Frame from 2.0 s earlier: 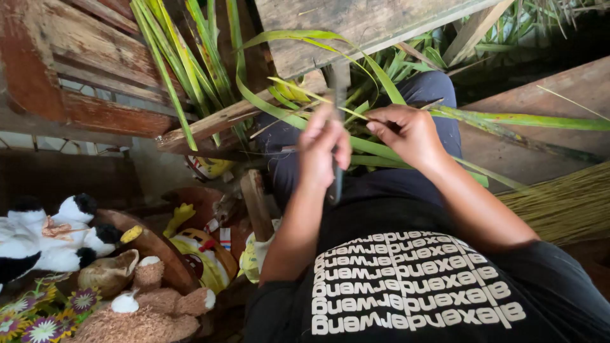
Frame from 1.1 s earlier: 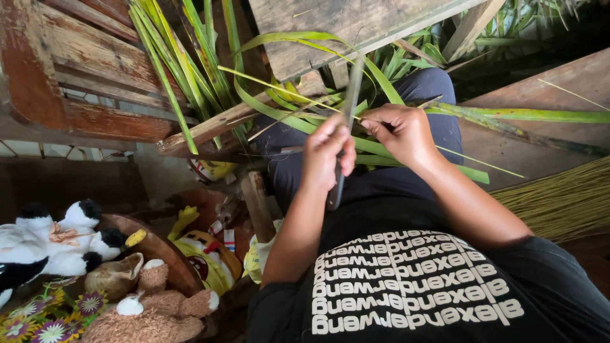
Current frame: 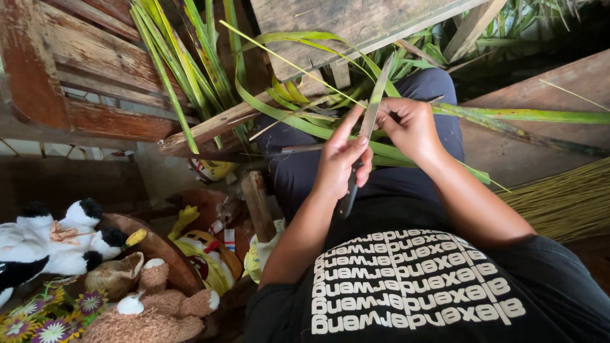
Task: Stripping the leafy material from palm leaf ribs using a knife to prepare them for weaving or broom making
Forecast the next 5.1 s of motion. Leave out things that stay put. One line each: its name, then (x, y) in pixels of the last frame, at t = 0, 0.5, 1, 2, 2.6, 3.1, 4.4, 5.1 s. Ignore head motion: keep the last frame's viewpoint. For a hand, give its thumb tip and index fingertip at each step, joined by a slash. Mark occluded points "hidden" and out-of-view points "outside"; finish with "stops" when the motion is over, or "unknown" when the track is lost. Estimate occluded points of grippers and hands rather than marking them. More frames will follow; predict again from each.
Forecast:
knife with dark handle: (367, 131) (340, 126) (316, 125) (331, 133) (352, 133) (345, 130) (270, 114) (315, 116)
thin palm leaf rib: (366, 108) (371, 119) (374, 124) (384, 124) (398, 130) (403, 138) (431, 133) (364, 61)
left hand: (366, 140)/(358, 105) (338, 124)/(330, 98) (314, 116)/(306, 94) (328, 124)/(321, 103) (353, 132)/(340, 105) (345, 129)/(335, 103) (269, 118)/(256, 97) (316, 132)/(308, 105)
right hand: (373, 115)/(373, 119) (371, 121)/(368, 124) (372, 126)/(369, 126) (376, 122)/(370, 123) (362, 114)/(359, 114) (366, 117)/(364, 120) (383, 125)/(381, 129) (366, 74)/(361, 67)

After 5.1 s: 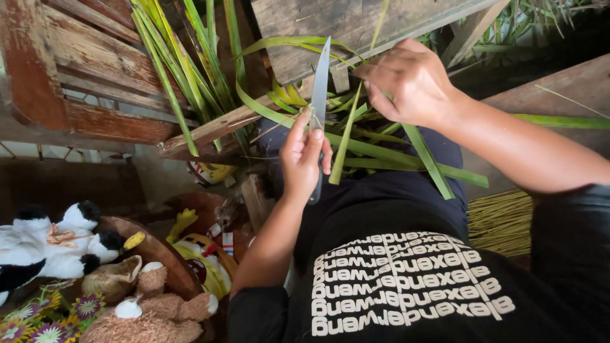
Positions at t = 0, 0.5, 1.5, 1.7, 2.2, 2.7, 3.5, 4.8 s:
knife with dark handle: (317, 119) (332, 130) (346, 132) (328, 126) (352, 132) (354, 133) (321, 124) (334, 132)
thin palm leaf rib: (367, 65) (307, 51) (301, 85) (302, 93) (314, 93) (319, 95) (332, 108) (355, 117)
left hand: (319, 134)/(311, 107) (332, 137)/(329, 110) (346, 130)/(338, 104) (326, 125)/(317, 100) (354, 137)/(342, 108) (355, 136)/(346, 110) (322, 127)/(309, 103) (333, 129)/(326, 108)
right hand: (369, 77)/(364, 71) (372, 87)/(368, 74) (365, 119)/(362, 118) (367, 124)/(365, 123) (363, 119)/(360, 119) (367, 121)/(365, 119) (374, 127)/(372, 128) (370, 125)/(367, 124)

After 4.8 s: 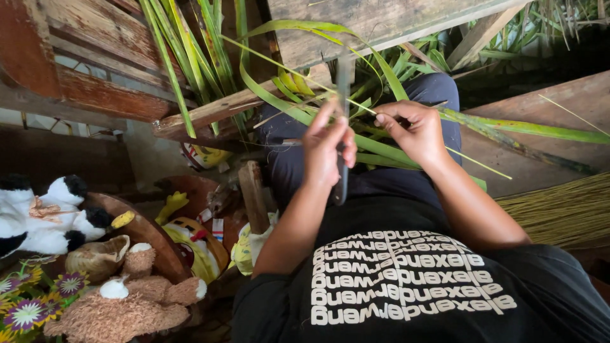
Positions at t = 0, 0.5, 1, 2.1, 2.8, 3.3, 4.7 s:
knife with dark handle: (342, 122) (331, 112) (323, 110) (316, 109) (337, 118) (377, 126) (322, 111)
thin palm leaf rib: (364, 108) (381, 118) (387, 121) (416, 128) (434, 127) (407, 121) (427, 131)
left hand: (342, 119)/(336, 96) (331, 117)/(321, 94) (322, 114)/(310, 90) (316, 112)/(303, 91) (337, 114)/(325, 90) (379, 132)/(371, 98) (320, 110)/(306, 86)
right hand: (379, 117)/(377, 116) (381, 121)/(378, 122) (386, 123)/(384, 124) (396, 124)/(394, 124) (399, 111)/(399, 110) (382, 107)/(385, 113) (387, 118)/(384, 117)

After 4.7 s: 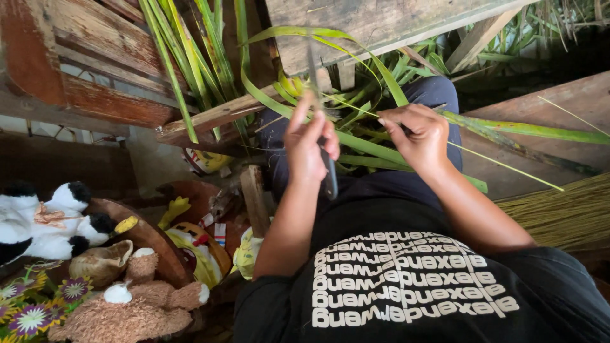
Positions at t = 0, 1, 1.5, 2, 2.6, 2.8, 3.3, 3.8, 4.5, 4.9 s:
knife with dark handle: (320, 114) (342, 118) (371, 131) (369, 131) (365, 128) (333, 115) (350, 124) (319, 118) (361, 126) (331, 112)
thin palm leaf rib: (424, 132) (387, 115) (351, 104) (347, 101) (348, 104) (319, 96) (324, 100) (352, 114) (322, 99) (345, 110)
left hand: (318, 113)/(305, 90) (341, 119)/(334, 93) (372, 135)/(365, 102) (368, 133)/(365, 102) (366, 134)/(360, 102) (332, 120)/(328, 95) (349, 126)/(349, 107) (317, 118)/(311, 99) (363, 130)/(354, 101) (329, 117)/(327, 99)

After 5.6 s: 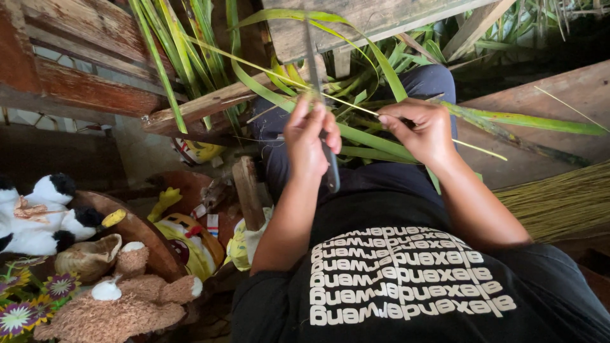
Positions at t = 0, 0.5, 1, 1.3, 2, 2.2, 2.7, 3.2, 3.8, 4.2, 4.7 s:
knife with dark handle: (318, 101) (349, 115) (321, 102) (298, 99) (244, 107) (284, 103) (359, 103) (333, 96) (342, 102) (375, 121) (375, 122)
thin palm leaf rib: (345, 103) (333, 94) (342, 101) (345, 107) (500, 15) (504, 68) (448, 76) (376, 121) (330, 86) (333, 84) (340, 83)
left hand: (317, 108)/(311, 84) (349, 117)/(342, 89) (319, 106)/(314, 83) (297, 103)/(290, 80) (245, 109)/(229, 89) (289, 110)/(279, 85) (358, 115)/(351, 78) (332, 107)/(332, 87) (338, 110)/(337, 89) (372, 129)/(371, 96) (373, 132)/(373, 100)
right hand: (382, 118)/(380, 119) (379, 119)/(378, 120) (381, 121)/(381, 123) (393, 123)/(392, 125) (503, 48)/(505, 56) (571, 12)/(566, 21) (419, 83)/(414, 83) (405, 109)/(409, 94) (381, 120)/(375, 120) stops

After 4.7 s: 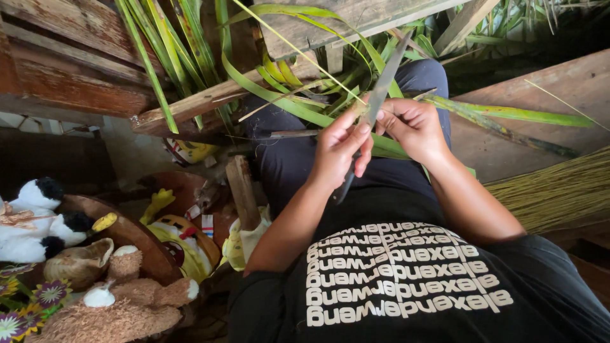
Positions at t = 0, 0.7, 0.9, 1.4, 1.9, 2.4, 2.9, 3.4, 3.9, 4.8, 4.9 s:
knife with dark handle: (369, 118) (322, 96) (310, 96) (363, 116) (322, 99) (316, 100) (337, 107) (320, 95) (372, 121) (339, 97) (340, 96)
thin palm leaf rib: (334, 79) (341, 99) (352, 107) (379, 114) (391, 128) (402, 132) (426, 140) (426, 141) (426, 140) (441, 147) (443, 147)
left hand: (368, 128)/(367, 96) (320, 103)/(317, 79) (310, 102)/(305, 76) (364, 127)/(359, 98) (323, 109)/(316, 83) (316, 108)/(307, 82) (339, 112)/(315, 77) (318, 106)/(309, 82) (372, 128)/(360, 91) (339, 105)/(336, 87) (340, 105)/(337, 87)
right hand: (374, 112)/(369, 120) (380, 125)/(373, 125) (387, 127)/(380, 127) (370, 109)/(366, 116) (376, 121)/(369, 120) (371, 118)/(365, 115) (371, 120)/(369, 116) (372, 121)/(370, 120) (376, 113)/(378, 116) (381, 117)/(378, 117) (381, 118)/(380, 118)

